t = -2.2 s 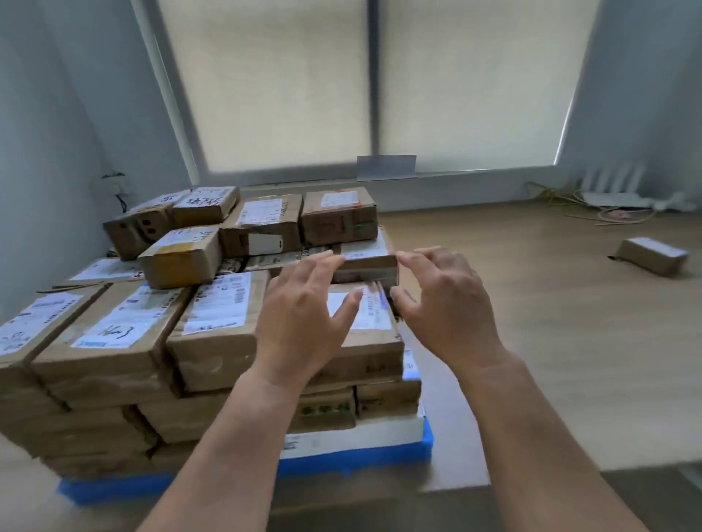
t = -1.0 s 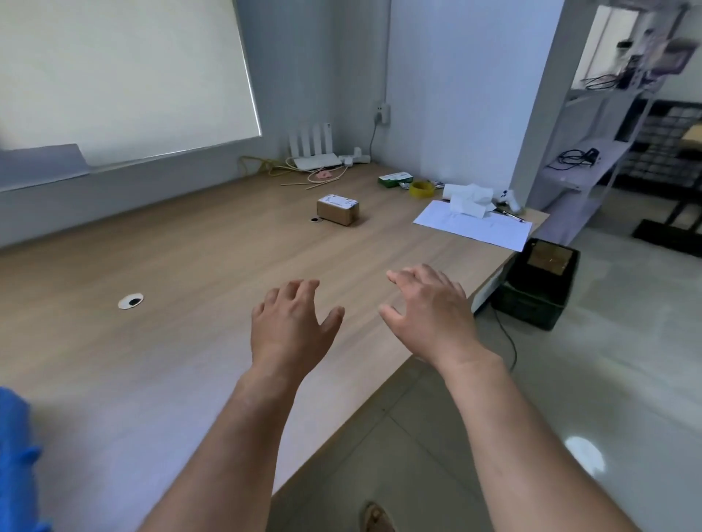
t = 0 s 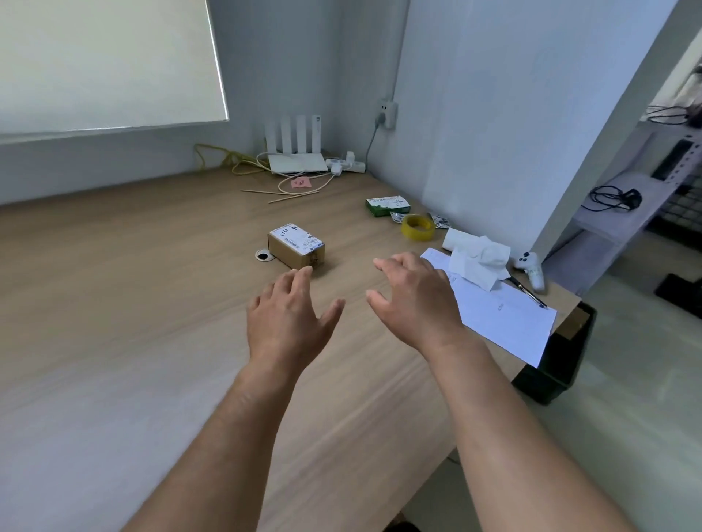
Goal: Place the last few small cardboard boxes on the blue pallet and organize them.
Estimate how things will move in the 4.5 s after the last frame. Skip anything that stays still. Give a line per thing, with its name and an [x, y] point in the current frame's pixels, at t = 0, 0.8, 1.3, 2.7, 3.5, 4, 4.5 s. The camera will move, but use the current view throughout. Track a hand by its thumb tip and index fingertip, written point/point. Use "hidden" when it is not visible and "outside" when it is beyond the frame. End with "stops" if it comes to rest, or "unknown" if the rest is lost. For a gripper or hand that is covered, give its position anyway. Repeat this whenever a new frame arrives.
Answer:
small cardboard box with white label marked 3753: [296, 247] [296, 247] [296, 244] [205, 289] hidden hidden hidden
left hand: [338, 293]/[306, 262] [323, 242]/[295, 233] [302, 248]/[286, 246] [187, 351]/[119, 338] unknown
right hand: [370, 287]/[373, 255] [344, 236]/[342, 225] [307, 244]/[308, 245] [239, 310]/[220, 258] unknown

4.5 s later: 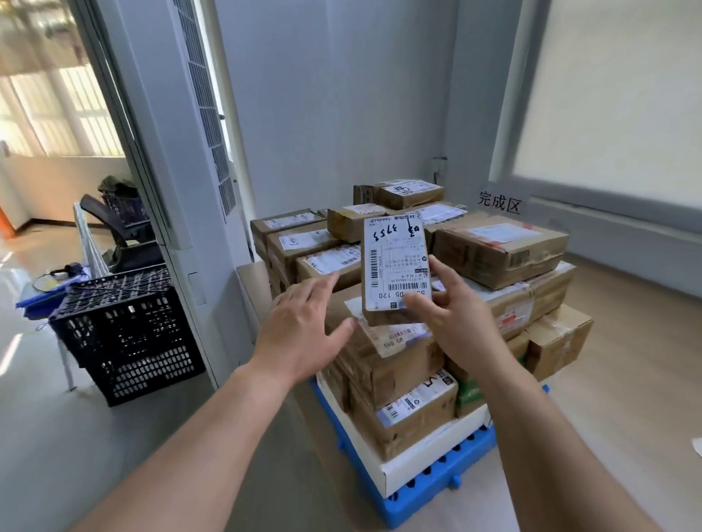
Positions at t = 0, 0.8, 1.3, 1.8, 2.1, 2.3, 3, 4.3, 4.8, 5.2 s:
small cardboard box with white label marked 3753: [395, 268] [380, 260] [355, 276] [356, 275] [359, 246] [358, 237] stops
left hand: [355, 314]/[335, 260] [331, 276]/[337, 233] [323, 305]/[340, 250] [326, 293]/[340, 241] [330, 259]/[339, 218] [330, 247]/[338, 210] [317, 245]/[326, 212] [393, 319]/[418, 284] [428, 253]/[443, 221] [463, 234]/[478, 213]
right hand: [404, 291]/[426, 248] [364, 264]/[410, 247] [339, 269]/[374, 282] [334, 288]/[371, 272] [345, 267]/[365, 244] [342, 254]/[366, 233] [347, 261]/[383, 240] [385, 326]/[434, 313] [460, 284]/[509, 269] [519, 270]/[529, 278]

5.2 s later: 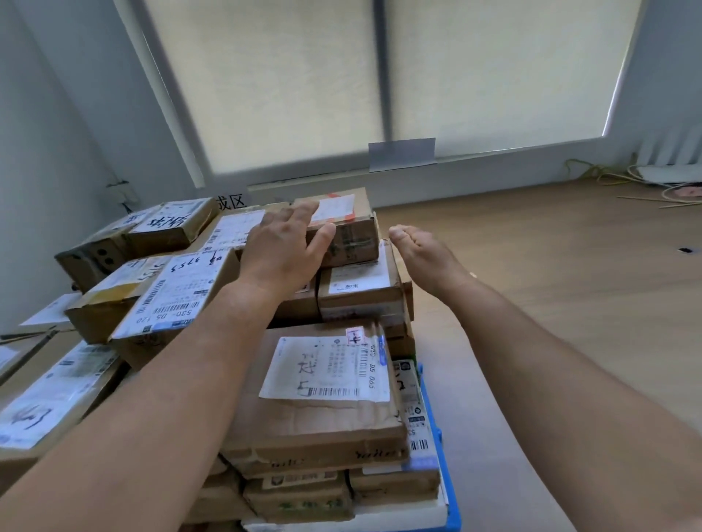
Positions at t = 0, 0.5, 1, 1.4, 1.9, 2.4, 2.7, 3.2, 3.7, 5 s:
left hand: [328, 220]/[315, 195] [388, 208]/[339, 197] [388, 213]/[339, 204] [396, 212]/[347, 203] [392, 213]/[343, 201] [394, 215]/[343, 203] [393, 214]/[341, 204] [399, 214]/[343, 194] [410, 246]/[362, 202] [399, 251]/[359, 201]
right hand: [391, 226]/[386, 231] [399, 228]/[399, 221] [369, 210]/[362, 222] [383, 213]/[376, 227] [375, 216]/[370, 225] [404, 216]/[398, 241] [395, 246]/[389, 265] [402, 252]/[397, 266] [397, 275]/[391, 284] [413, 370]/[406, 347]

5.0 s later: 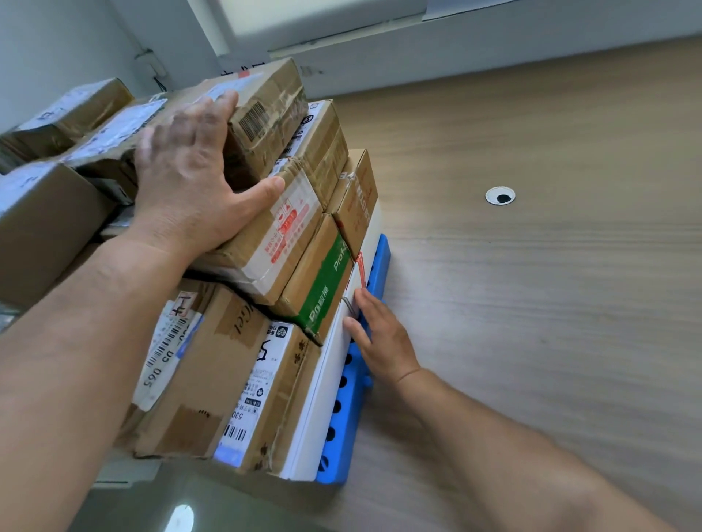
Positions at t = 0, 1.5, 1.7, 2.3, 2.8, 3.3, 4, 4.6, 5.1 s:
left hand: [280, 176]/[230, 88] [181, 279]/[143, 172] [163, 417]/[167, 282] outside/[149, 331] [167, 457]/[155, 325] [134, 459]/[134, 324] [117, 478]/[122, 354] outside outside
right hand: [348, 316]/[355, 286] [343, 282]/[352, 258] [322, 318]/[333, 289] [290, 405]/[299, 371] [292, 401]/[298, 369] [288, 383]/[300, 352] [284, 409]/[283, 368] outside outside

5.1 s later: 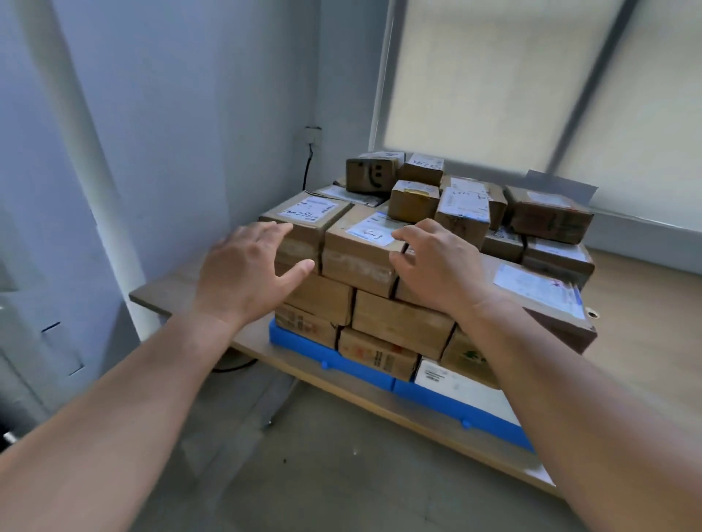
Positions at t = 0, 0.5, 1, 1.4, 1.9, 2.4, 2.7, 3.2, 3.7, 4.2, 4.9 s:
left hand: [310, 260]/[287, 221] [259, 201]/[244, 180] [287, 168]/[279, 154] [307, 174]/[308, 166] [321, 187]/[326, 189] [334, 179]/[343, 188] [330, 180]/[342, 191] [336, 208]/[341, 210] [344, 191]/[353, 198] [345, 200]/[354, 206] [335, 203]/[346, 220]
right hand: [391, 243]/[390, 224] [342, 185]/[344, 171] [344, 156]/[349, 152] [351, 151]/[370, 138] [338, 160]/[371, 151] [353, 155]/[376, 153] [345, 163]/[375, 158] [346, 164]/[379, 158] [345, 160]/[379, 157] stops

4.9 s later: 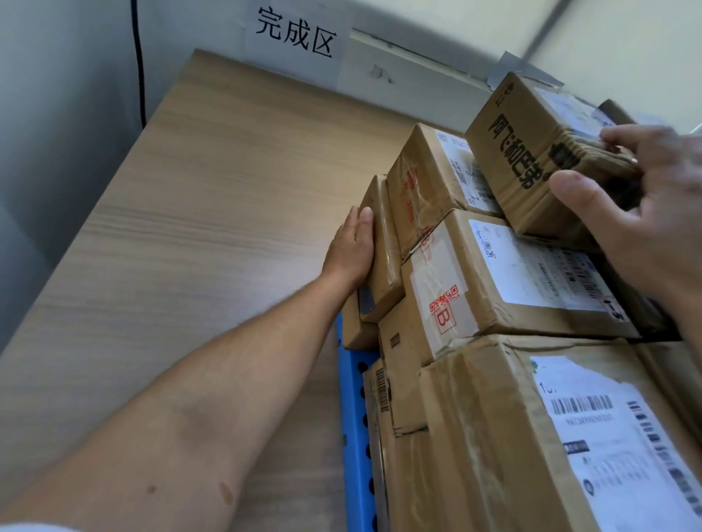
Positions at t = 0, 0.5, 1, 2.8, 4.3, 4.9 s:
left hand: [371, 201]/[365, 214] [353, 304]/[358, 296] [365, 242]/[362, 227] outside/[353, 467] outside outside
right hand: [567, 165]/[619, 125] [558, 168]/[603, 136] [562, 170]/[609, 135] [572, 346]/[522, 269] [553, 389]/[492, 295] [603, 373]/[558, 291]

